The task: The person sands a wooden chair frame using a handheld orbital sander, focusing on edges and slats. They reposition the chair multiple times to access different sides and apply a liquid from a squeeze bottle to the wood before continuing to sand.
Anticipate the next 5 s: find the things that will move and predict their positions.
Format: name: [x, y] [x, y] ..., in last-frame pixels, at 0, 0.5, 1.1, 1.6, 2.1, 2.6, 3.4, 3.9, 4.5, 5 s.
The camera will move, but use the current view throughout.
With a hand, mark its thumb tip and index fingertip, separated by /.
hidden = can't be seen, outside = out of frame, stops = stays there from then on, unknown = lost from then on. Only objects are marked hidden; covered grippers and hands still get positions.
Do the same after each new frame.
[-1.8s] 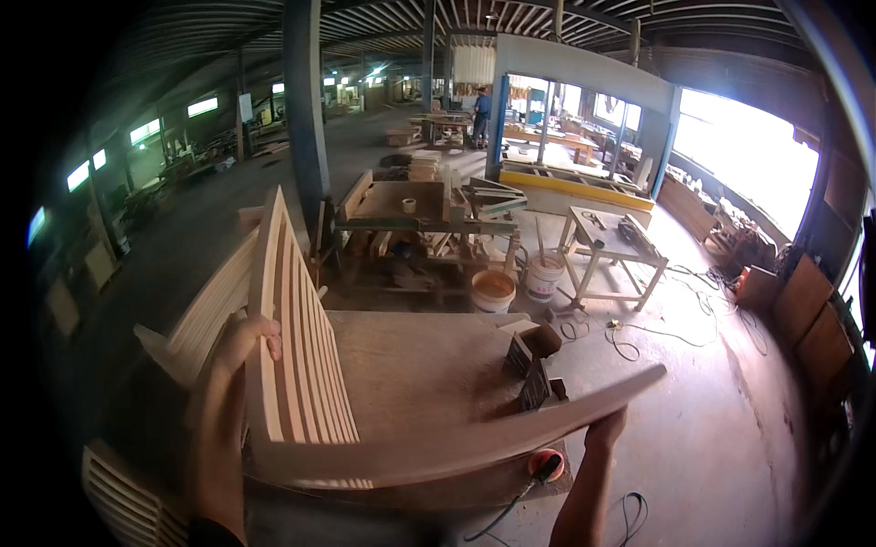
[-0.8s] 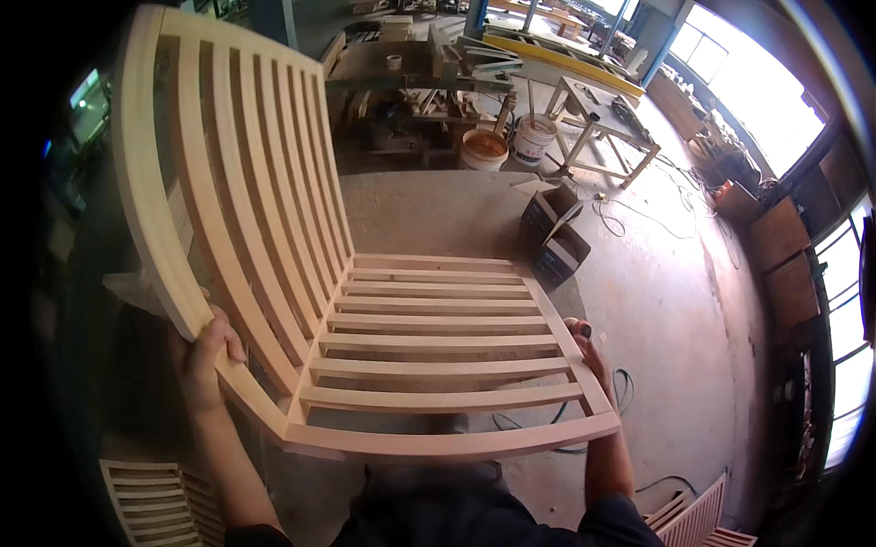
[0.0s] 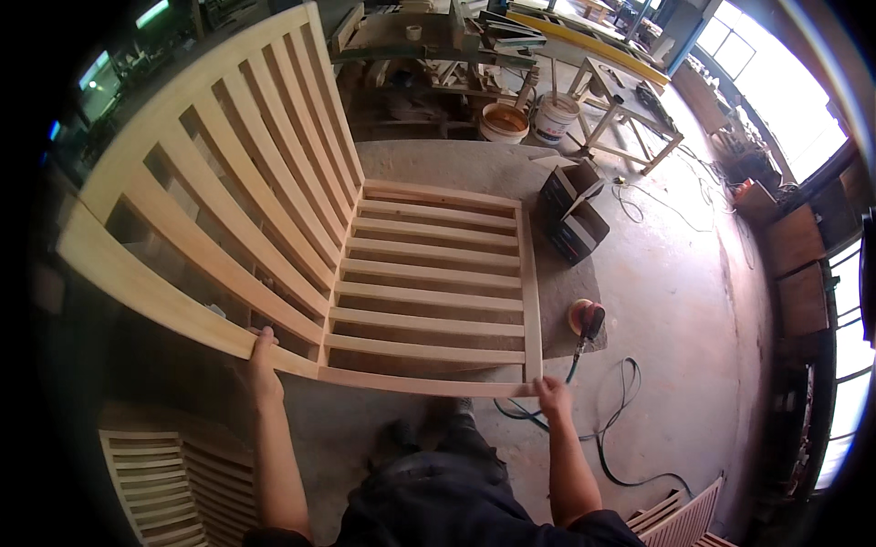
slatted wooden chair frame: [342, 260] [362, 266] [296, 310] [262, 280] [280, 289] [292, 320] [294, 292] [293, 288] [314, 319] [315, 322]
red orbital sander: [586, 319] [591, 318] [536, 308] [231, 338] [137, 304] [162, 296] [151, 318] [179, 278] [171, 307] [123, 321]
left hand: [267, 332]/[262, 334] [234, 353]/[224, 339] [247, 357]/[243, 354] [286, 349]/[276, 329] [305, 345]/[290, 331] [314, 347]/[296, 330] [302, 347]/[295, 338] [304, 347]/[301, 339] [312, 348]/[297, 326] [306, 344]/[299, 329]
right hand: [536, 378]/[544, 379] [594, 310]/[589, 309] [530, 319]/[551, 286] [229, 377]/[231, 296] [124, 344]/[91, 275] [155, 352]/[162, 305] [147, 383]/[125, 281] [161, 332]/[152, 240] [161, 357]/[167, 314] [121, 372]/[85, 286]

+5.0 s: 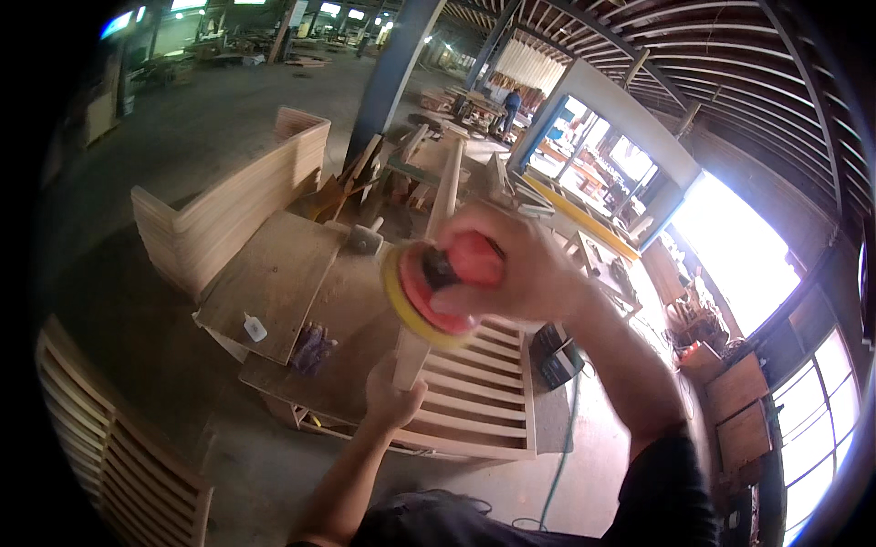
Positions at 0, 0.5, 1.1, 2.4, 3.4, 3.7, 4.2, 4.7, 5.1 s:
slatted wooden chair frame: [431, 362] [425, 336] [439, 365] [411, 351] [420, 347] [437, 353] [462, 342] [474, 348] [427, 351]
red orbital sander: [441, 278] [470, 326] [407, 292] [451, 364] [473, 458] [533, 461] [554, 431] stops
left hand: [413, 377]/[412, 364] [416, 373]/[415, 360] [428, 384]/[421, 363] [416, 378]/[411, 365] [411, 380]/[411, 376] [400, 374]/[388, 354] [323, 305]/[291, 289] [348, 298]/[322, 290] [386, 319]/[375, 297]
right hand: [441, 304]/[447, 234] [457, 346]/[483, 311] [389, 318]/[372, 286] [451, 374]/[472, 343] [476, 474]/[469, 420] [524, 469]/[541, 442] [539, 435]/[551, 422] [539, 437]/[557, 426] [492, 459]/[512, 450]

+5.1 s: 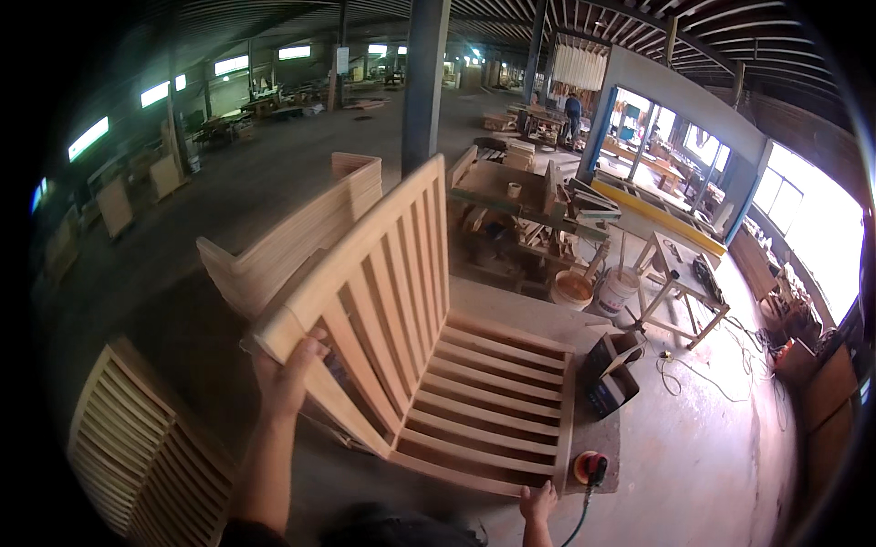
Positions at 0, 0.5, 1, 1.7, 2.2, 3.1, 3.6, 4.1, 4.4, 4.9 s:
slatted wooden chair frame: [422, 376] [407, 364] [427, 361] [442, 357] [414, 366] [404, 360] [443, 378] [475, 368] [484, 379] [544, 367]
left hand: [311, 340]/[307, 322] [263, 300]/[260, 279] [331, 240]/[323, 205] [292, 275]/[291, 225] [249, 296]/[243, 291] [254, 305]/[249, 302] [324, 277]/[321, 276] [463, 330]/[462, 298] [493, 390]/[504, 346] [598, 242]/[579, 247]
right hand: [522, 491]/[549, 482] [509, 508]/[521, 505] [520, 481]/[539, 475] [532, 469]/[549, 469] [505, 483]/[520, 489] [551, 434]/[554, 431] [539, 523]/[547, 522] [467, 535]/[473, 545] [468, 533]/[479, 524] [575, 476]/[596, 462]

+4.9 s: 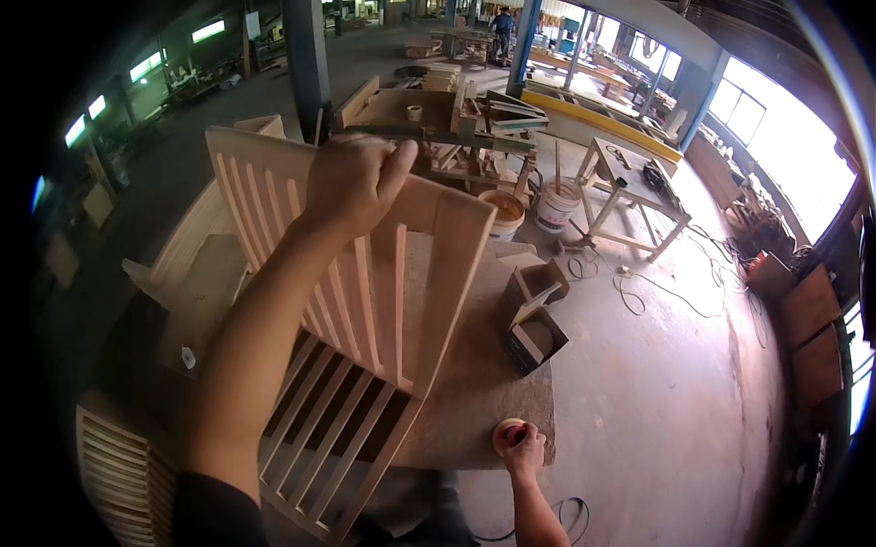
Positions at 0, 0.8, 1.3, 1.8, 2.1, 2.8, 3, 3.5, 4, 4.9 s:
slatted wooden chair frame: [349, 356] [355, 417] [315, 418] [306, 426] [307, 424] [302, 409] [305, 405] [304, 413] stops
red orbital sander: [513, 436] [512, 356] [547, 298] [474, 365] [478, 398] [523, 279] [531, 292] [539, 296] [496, 379] [458, 321]
left hand: [408, 153]/[390, 167] [346, 219]/[340, 241] [371, 214]/[364, 232] [405, 208]/[386, 223] [405, 207]/[389, 220] [383, 203]/[374, 230] [372, 209]/[370, 224] [359, 207]/[361, 230] [396, 201]/[377, 220] [383, 189]/[378, 209]
right hand: [503, 442]/[528, 425] [546, 344]/[502, 306] [548, 311]/[528, 253] [467, 423]/[442, 396] [467, 436]/[436, 407] [494, 301]/[512, 233] [527, 287]/[500, 266] [539, 282]/[509, 265] [490, 398]/[511, 347] [458, 349]/[442, 243]

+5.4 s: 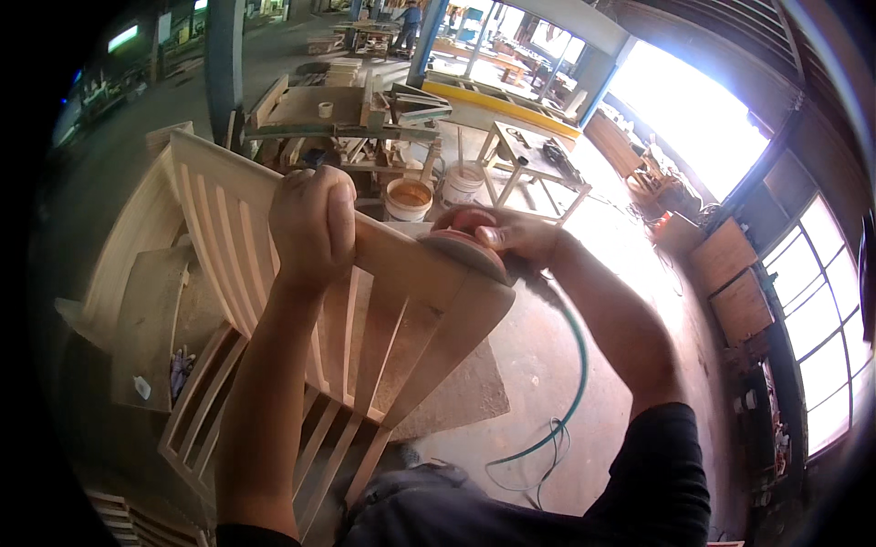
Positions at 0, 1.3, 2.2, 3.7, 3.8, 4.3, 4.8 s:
slatted wooden chair frame: [308, 383] [299, 399] [324, 372] [272, 398] [280, 404] [312, 357] [292, 377]
red orbital sander: [468, 242] [458, 303] [473, 334] [455, 398] [453, 387] [458, 374] [458, 374]
left hand: [338, 184]/[340, 200] [359, 175]/[354, 189] [328, 187]/[330, 210] [369, 242]/[344, 189] [365, 307]/[334, 258] [298, 542]/outside [301, 530]/[305, 530]
right hand: [479, 236]/[433, 235] [437, 355]/[413, 329] [469, 306]/[432, 286] [451, 406]/[458, 380] [452, 395]/[455, 370] [490, 320]/[489, 321] [396, 264]/[402, 257]

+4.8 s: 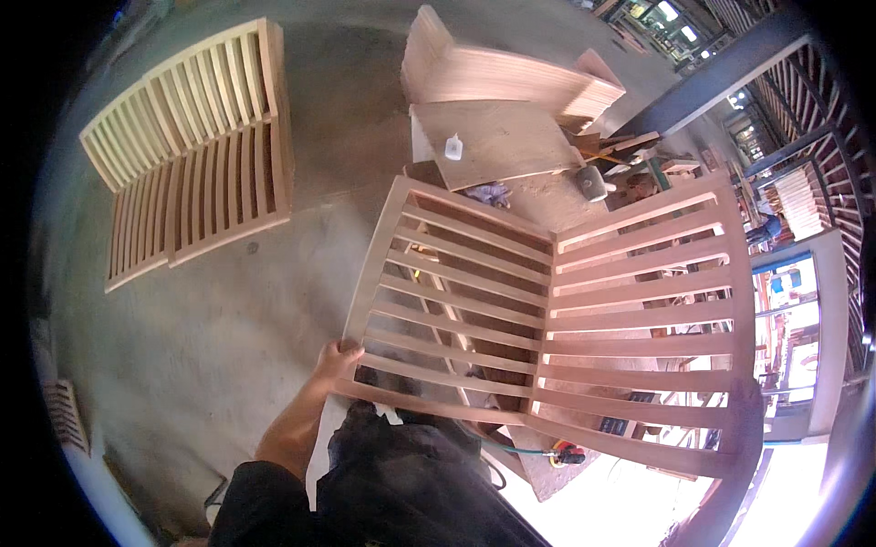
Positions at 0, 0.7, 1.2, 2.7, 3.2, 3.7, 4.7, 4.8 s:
slatted wooden chair frame: [545, 325] [546, 322] [545, 323] [87, 194] [98, 198] [105, 158] [148, 165] [150, 166]
left hand: [360, 351]/[357, 353] [357, 349]/[360, 350] [379, 325]/[372, 330] unknown
right hand: [656, 380]/[656, 379] [630, 322]/[633, 323] [628, 310]/[630, 310] [211, 265]/[197, 275] [178, 278]/[170, 286] [165, 275]/[157, 275] [163, 291]/[172, 286] [165, 296]/[174, 290]

